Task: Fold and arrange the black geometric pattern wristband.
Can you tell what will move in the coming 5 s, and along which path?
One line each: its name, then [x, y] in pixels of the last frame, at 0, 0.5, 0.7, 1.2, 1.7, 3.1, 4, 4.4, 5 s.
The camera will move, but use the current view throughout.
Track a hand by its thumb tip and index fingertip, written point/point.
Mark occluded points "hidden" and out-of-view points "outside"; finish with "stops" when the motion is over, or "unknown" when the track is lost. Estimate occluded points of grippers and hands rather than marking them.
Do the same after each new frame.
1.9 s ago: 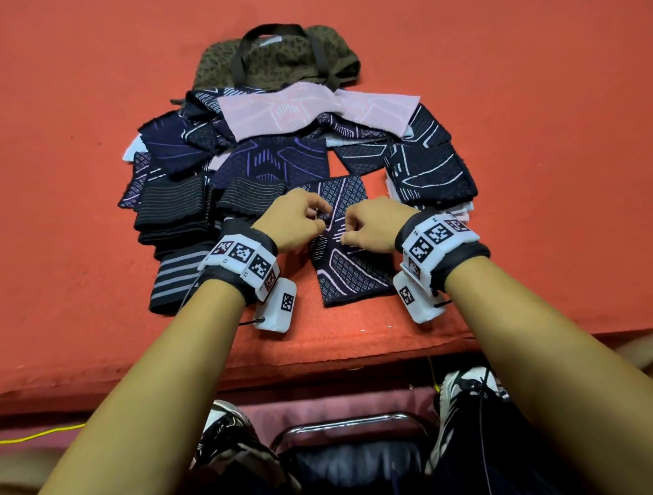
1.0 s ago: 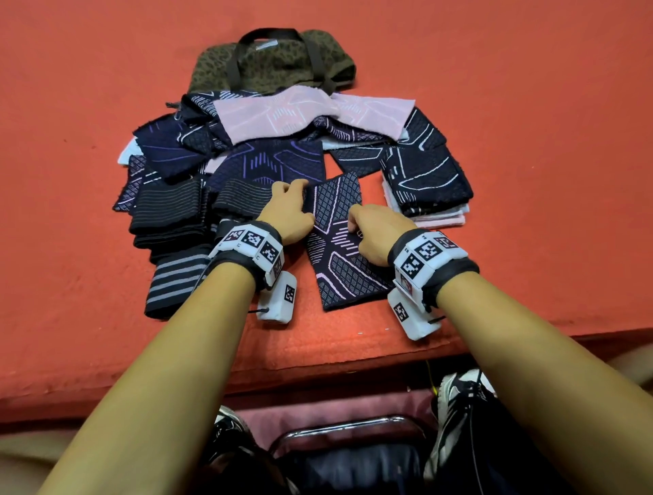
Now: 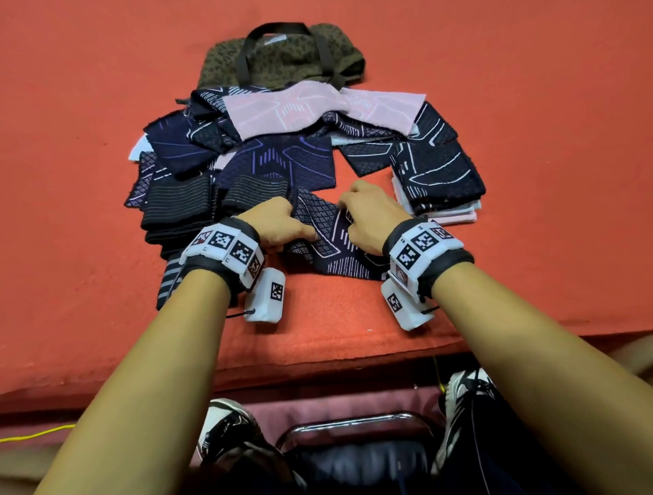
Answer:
black geometric wristband with pink lines: [342, 241] [338, 242] [333, 245] [329, 249] [348, 253] [368, 245] [363, 242] [350, 215] [349, 176]
left hand: [321, 239]/[308, 237] [308, 213]/[290, 222] [302, 228]/[287, 236] [292, 217]/[270, 221] [340, 209]/[325, 228] [344, 229]/[338, 214] [351, 235]/[333, 213] [330, 206]/[315, 194] [325, 172]/[320, 156]
right hand: [358, 223]/[344, 211] [343, 237]/[347, 226] [341, 238]/[348, 218] [341, 238]/[335, 226] [350, 205]/[348, 210] [386, 237]/[408, 207] [375, 232]/[383, 213] [372, 235]/[385, 207] [358, 230]/[364, 189]

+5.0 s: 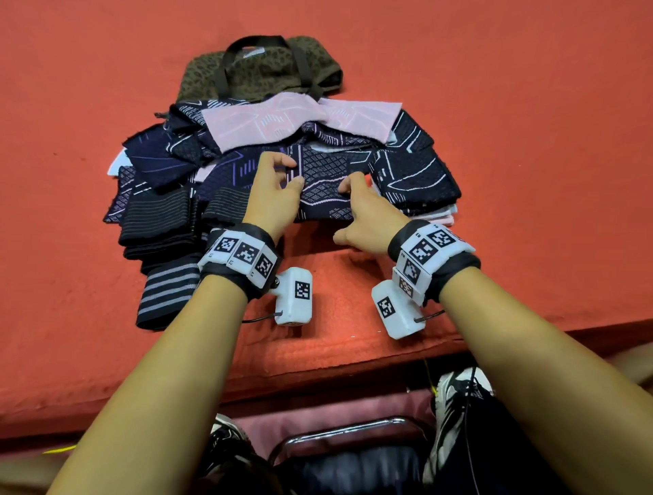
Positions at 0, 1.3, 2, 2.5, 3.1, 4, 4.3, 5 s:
black geometric wristband with pink lines: [326, 184] [402, 164] [399, 156] [416, 165] stops
navy wristband with purple lines: [243, 170] [243, 170] [243, 170] [243, 170] [258, 168] [266, 167] [279, 147] [287, 172]
black band with thin grey stripes: [229, 207] [229, 207] [229, 207] [229, 207] [229, 207] [229, 207] [229, 207] [257, 197]
left hand: [302, 181]/[297, 165] [395, 176]/[383, 150] [370, 185]/[374, 157] [311, 174]/[325, 165] [237, 170]/[234, 154] [236, 174]/[243, 150] [260, 149]/[273, 127] [251, 196]/[265, 174]
right hand: [338, 237]/[342, 196] [428, 186]/[431, 171] [399, 188]/[397, 171] [330, 168]/[329, 153] [283, 163]/[291, 158] [295, 182]/[301, 176] [296, 159]/[298, 153] [315, 183]/[318, 185]

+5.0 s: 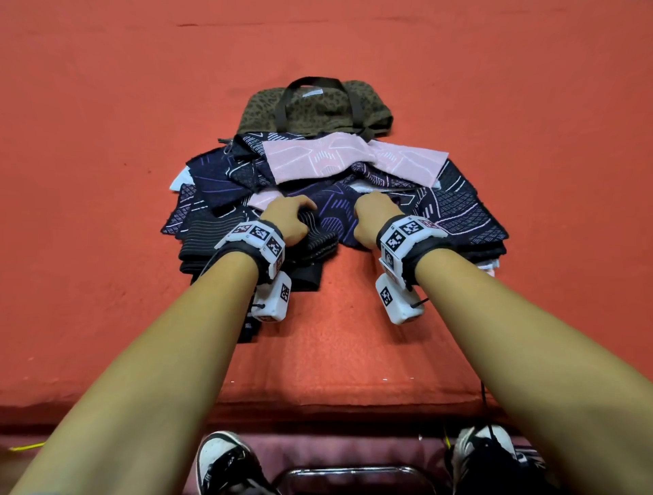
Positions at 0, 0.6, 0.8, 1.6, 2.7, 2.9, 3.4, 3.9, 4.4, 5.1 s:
navy wristband with purple lines: [337, 209] [333, 207] [333, 207] [333, 212] [363, 239] [370, 253] [368, 246] [367, 250] [367, 250] [379, 244]
black band with thin grey stripes: [314, 235] [304, 246] [300, 245] hidden [278, 244] stops
left hand: [299, 227]/[314, 207] [298, 221]/[298, 213] [294, 218]/[293, 215] [305, 224]/[300, 201] [348, 252]/[349, 252] [353, 269]/[354, 270] [355, 264]/[357, 263] [338, 242]/[342, 239] [338, 250]/[346, 233] [362, 259]/[369, 245]
right hand: [362, 223]/[366, 225] [318, 244]/[332, 235] [321, 242]/[324, 229] [344, 247]/[348, 222] [383, 254]/[385, 250] [389, 265]/[394, 262] [348, 273]/[368, 250] [365, 267]/[374, 265] [378, 254]/[385, 256] [389, 248]/[399, 228]

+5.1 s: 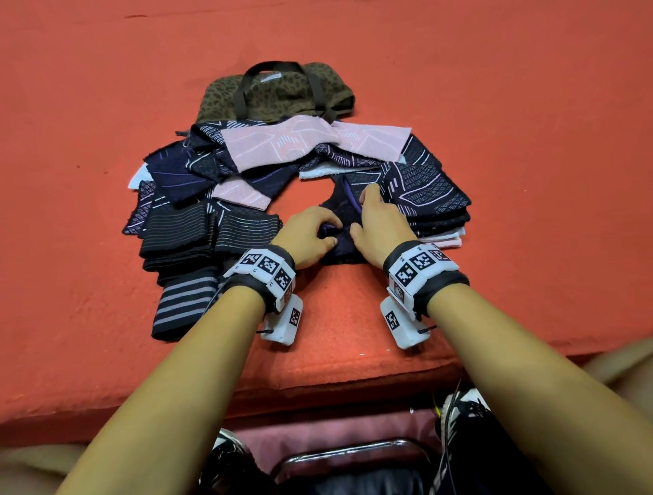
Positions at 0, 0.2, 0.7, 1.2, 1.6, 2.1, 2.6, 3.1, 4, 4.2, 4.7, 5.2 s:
black geometric wristband with white lines: [377, 178] [377, 178] [377, 178] [377, 178] [377, 178] [377, 178] [377, 178] [377, 178] [384, 168] [383, 170] [381, 171] [357, 180]
left hand: [332, 238]/[338, 224] [333, 243]/[338, 228] [332, 247]/[344, 224] [341, 260]/[344, 223] [340, 268]/[339, 223] [339, 251]/[337, 221] [344, 246]/[338, 225] [313, 211]/[312, 196] [336, 197]/[342, 191] [340, 193]/[346, 189] [335, 189]/[349, 194] [304, 184]/[314, 180]
right hand: [356, 224]/[365, 203] [366, 231]/[366, 206] [352, 237]/[348, 213] [354, 261]/[348, 215] [356, 254]/[356, 231] [360, 241]/[355, 222] [349, 242]/[354, 233] [329, 199]/[326, 186] [350, 192]/[352, 189] [352, 187]/[353, 187] [355, 194]/[357, 192] [339, 207]/[340, 188]

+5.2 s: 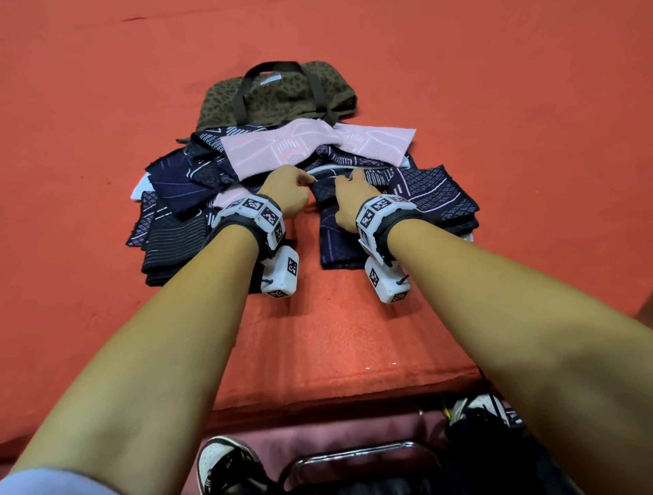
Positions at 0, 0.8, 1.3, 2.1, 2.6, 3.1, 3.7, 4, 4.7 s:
black geometric wristband with white lines: [359, 187] [328, 211] [330, 225] [330, 274] [332, 282] [333, 285] [329, 284] [344, 289] [350, 289]
left hand: [305, 193]/[316, 188] [290, 224]/[286, 204] [299, 240]/[308, 232] [310, 251]/[311, 229] [308, 265]/[320, 238] [297, 254]/[299, 243] [303, 260]/[290, 248] [324, 252]/[323, 232] [318, 250]/[319, 215]
right hand: [341, 214]/[342, 194] [322, 249]/[317, 231] [349, 244]/[343, 231] [345, 295]/[352, 301] [340, 257]/[343, 239] [348, 251]/[346, 230] [339, 273]/[340, 251] [340, 276]/[338, 255] [328, 252]/[345, 265]

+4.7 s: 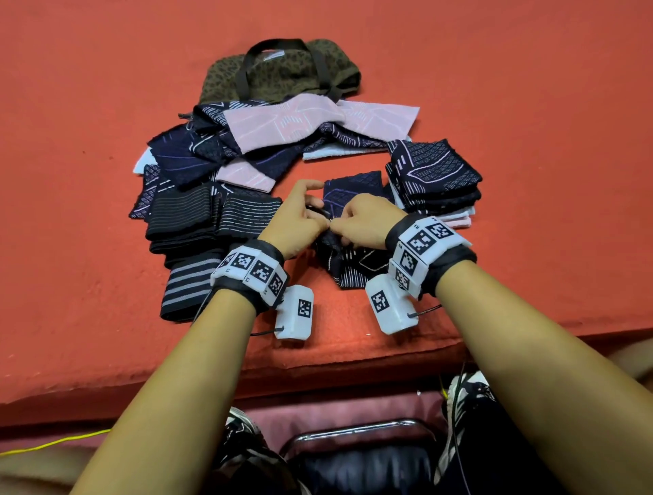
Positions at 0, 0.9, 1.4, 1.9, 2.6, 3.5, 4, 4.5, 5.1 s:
black geometric wristband with white lines: [352, 255] [357, 250] [361, 251] [362, 247] [365, 249] [365, 254] [367, 253] [362, 228] [344, 189]
left hand: [321, 222]/[322, 187] [320, 231]/[335, 217] [327, 235]/[340, 227] [337, 229]/[345, 230] [348, 232]/[338, 224] [355, 265]/[343, 217] [367, 274]/[349, 223] [341, 244]/[333, 194] [337, 212]/[327, 182]
right hand: [331, 221]/[348, 236] [363, 225]/[370, 228] [373, 223]/[379, 231] [374, 222]/[379, 220] [385, 231]/[392, 220] [392, 243]/[394, 231] [392, 242]/[396, 239] [391, 218]/[397, 203] [376, 206]/[370, 187]

